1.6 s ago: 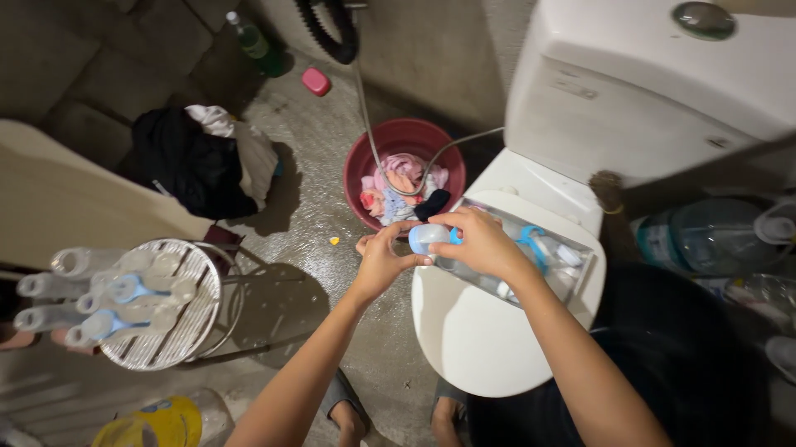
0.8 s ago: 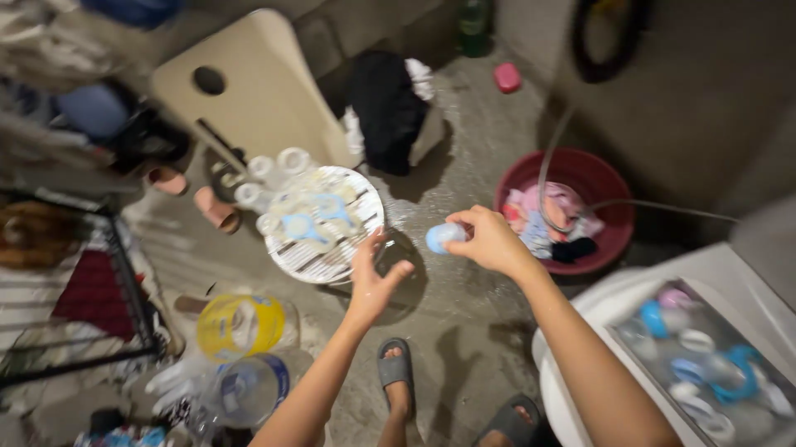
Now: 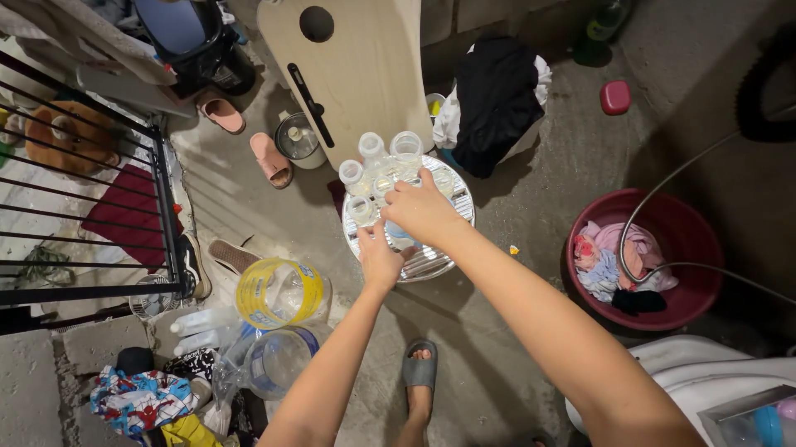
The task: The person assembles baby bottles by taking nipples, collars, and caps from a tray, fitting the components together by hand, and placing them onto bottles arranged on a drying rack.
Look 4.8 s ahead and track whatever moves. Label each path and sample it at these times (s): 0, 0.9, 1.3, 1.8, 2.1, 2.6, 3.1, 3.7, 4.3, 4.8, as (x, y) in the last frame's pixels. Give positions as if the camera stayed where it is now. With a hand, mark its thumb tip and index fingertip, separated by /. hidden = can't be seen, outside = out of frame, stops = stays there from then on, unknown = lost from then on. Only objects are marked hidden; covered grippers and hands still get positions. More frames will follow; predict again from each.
capped light blue bottle top: hidden hidden hidden (359, 224) (365, 225) (385, 229) (419, 226) stops
baby bottle with blue handles: (396, 236) (377, 251) (370, 243) (362, 233) (366, 235) (395, 238) (423, 234) stops
left hand: (413, 252)/(383, 222) (393, 256)/(371, 236) (382, 257)/(363, 236) (376, 257)/(360, 237) (374, 255)/(364, 236) (424, 276)/(397, 241) (639, 347)/(646, 326) (677, 383)/(677, 370) (729, 417)/(740, 392) (772, 443)/outside
right hand: (401, 219)/(393, 219) (374, 235)/(374, 219) (372, 249)/(369, 238) (365, 250)/(376, 230) (360, 255)/(378, 215) (395, 235)/(404, 211) (664, 307)/(678, 311) outside/(745, 440) (760, 415)/(754, 417) outside

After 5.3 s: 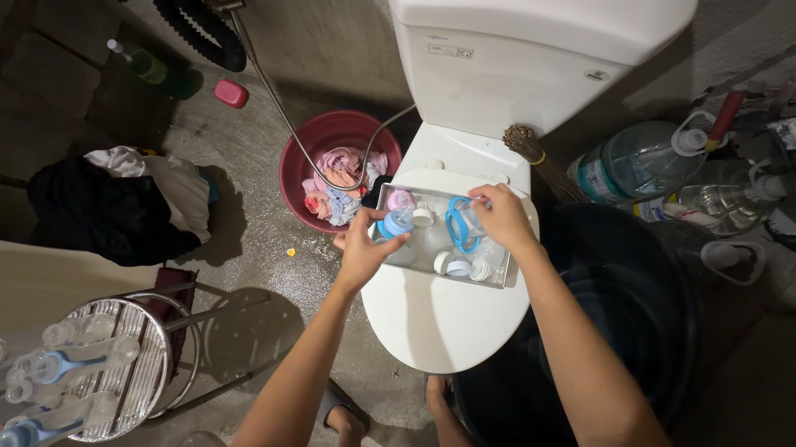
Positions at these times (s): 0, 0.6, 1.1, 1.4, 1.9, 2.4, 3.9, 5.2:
light blue collar with nipple: (396, 223) (404, 232) (407, 235) (397, 236) (395, 231) (389, 232) (350, 244) (350, 263)
left hand: (408, 240)/(386, 218) (416, 251)/(392, 229) (419, 254)/(396, 229) (411, 253)/(388, 229) (409, 249)/(385, 227) (403, 248)/(378, 226) (362, 257)/(339, 241) (359, 279)/(338, 262)
right hand: (472, 206)/(469, 196) (487, 222)/(481, 208) (485, 231)/(484, 208) (485, 224)/(490, 200) (459, 218)/(467, 196) (514, 264)/(492, 234) (488, 249)/(504, 247) (449, 232)/(448, 220)

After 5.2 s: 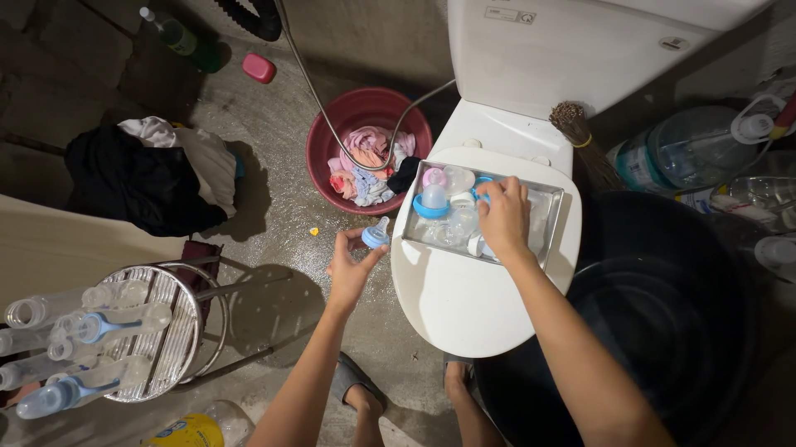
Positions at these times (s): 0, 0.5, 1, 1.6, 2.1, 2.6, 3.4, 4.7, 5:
light blue collar with nipple: (376, 235) (377, 238) (383, 241) (382, 245) (349, 265) (192, 340) (76, 337) (72, 339) (89, 342)
clear dome bottle cap: (434, 196) (434, 196) (463, 201) (449, 190) (310, 294) (61, 409) outside outside (22, 365)
baby bottle with blue handles: (107, 325) (107, 325) (107, 325) (107, 325) (107, 325) (107, 325) (152, 326) (137, 332) (141, 328)
left hand: (387, 249)/(364, 233) (390, 252)/(367, 235) (394, 253)/(373, 235) (396, 258)/(372, 236) (375, 283)/(349, 250) (241, 343)/(207, 316) (189, 316)/(153, 338) (165, 323)/(135, 329) (166, 324)/(143, 322)
right hand: (480, 204)/(479, 191) (463, 216)/(463, 185) (468, 224)/(459, 187) (452, 210)/(454, 180) (376, 275)/(357, 240) (225, 335)/(203, 308) (94, 316)/(70, 324) (97, 319)/(66, 329) (117, 314)/(108, 322)

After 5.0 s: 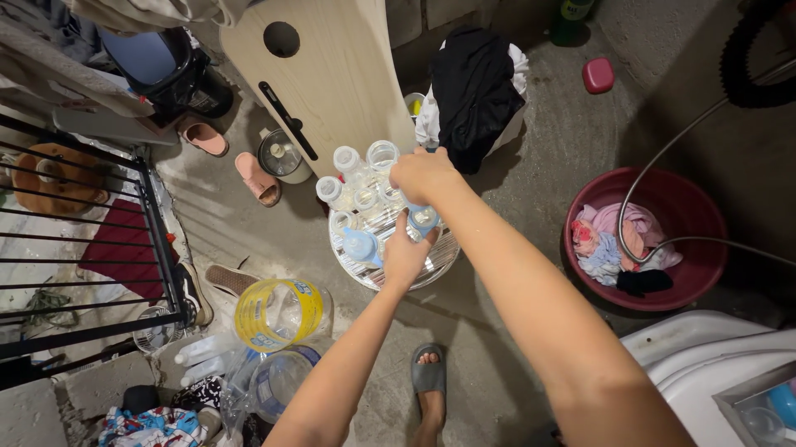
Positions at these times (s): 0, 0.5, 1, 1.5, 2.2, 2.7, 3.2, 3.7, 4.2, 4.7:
light blue collar with nipple: (413, 205) (420, 223) (420, 229) (416, 217) (413, 218) (388, 228) (419, 219) stops
clear dome bottle cap: (412, 198) (418, 218) hidden hidden hidden (387, 219) (415, 215) stops
baby bottle with blue handles: (423, 219) (421, 229) (419, 233) (417, 227) (415, 231) (393, 237) (422, 227) stops
left hand: (439, 232)/(408, 207) (436, 230)/(407, 207) (437, 230)/(418, 224) (435, 232)/(407, 209) (422, 247)/(409, 210) (428, 286)/(407, 261) (467, 280)/(469, 277) (664, 350)/(664, 345) (690, 388)/(690, 381) (699, 364)/(699, 355)
right hand: (418, 191)/(397, 187) (429, 214)/(410, 211) (419, 223)/(410, 224) (420, 215)/(417, 200) (413, 232)/(425, 204) (400, 246)/(389, 216) (463, 236)/(461, 234) (735, 328)/(735, 312) (729, 386)/(732, 378) (729, 378)/(728, 378)

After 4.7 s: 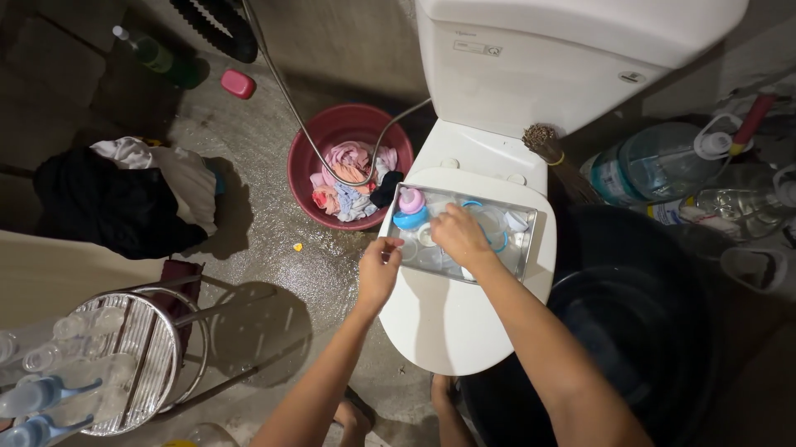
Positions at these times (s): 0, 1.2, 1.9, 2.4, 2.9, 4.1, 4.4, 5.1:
white collar with nipple: (427, 236) (417, 219) (408, 212) (404, 214) (407, 221) (278, 268) (211, 281) (121, 315)
clear dome bottle cap: hidden hidden hidden (469, 228) (472, 223) (292, 256) (216, 272) hidden
small clear baby bottle: (124, 323) (124, 323) (124, 323) (124, 323) (124, 323) (124, 323) (124, 323) (159, 314)
left hand: (399, 252)/(400, 244) (428, 235)/(407, 208) (419, 226)/(401, 206) (416, 227)/(399, 203) (421, 242)/(404, 210) (292, 294)/(246, 254) (205, 331)/(165, 310) (171, 303)/(172, 308)
right hand: (439, 234)/(441, 234) (514, 212)/(509, 205) (469, 244)/(458, 223) (471, 250)/(474, 212) (471, 232)/(478, 212) (288, 282)/(282, 249) (222, 291)/(212, 263) (128, 302)/(105, 307)

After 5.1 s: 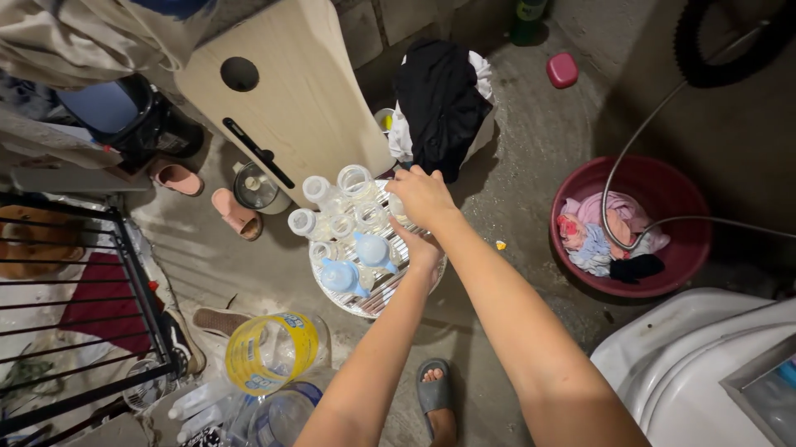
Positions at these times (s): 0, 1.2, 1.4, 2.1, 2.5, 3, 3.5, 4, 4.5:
white collar with nipple: (397, 205) (506, 230) (512, 247) (484, 227) (436, 214) (401, 205) hidden hidden hidden
clear dome bottle cap: hidden (529, 223) (544, 241) (515, 224) (458, 204) (424, 191) hidden hidden hidden
small clear baby bottle: (405, 221) (482, 246) (478, 277) (459, 242) (412, 224) (380, 220) (407, 247) hidden hidden
left hand: (424, 221)/(402, 218) (490, 261)/(478, 220) (483, 270)/(488, 261) (464, 264)/(459, 215) (423, 247)/(428, 195) (397, 237)/(389, 189) (375, 261)/(360, 226) (378, 272)/(381, 239) (460, 272)/(466, 246)
right hand: (412, 199)/(390, 189) (537, 241)/(521, 206) (558, 260)/(535, 228) (507, 259)/(496, 208) (438, 208)/(444, 210) (398, 205)/(405, 194) (414, 253)/(408, 219) (410, 260)/(394, 213) (491, 207)/(487, 205)

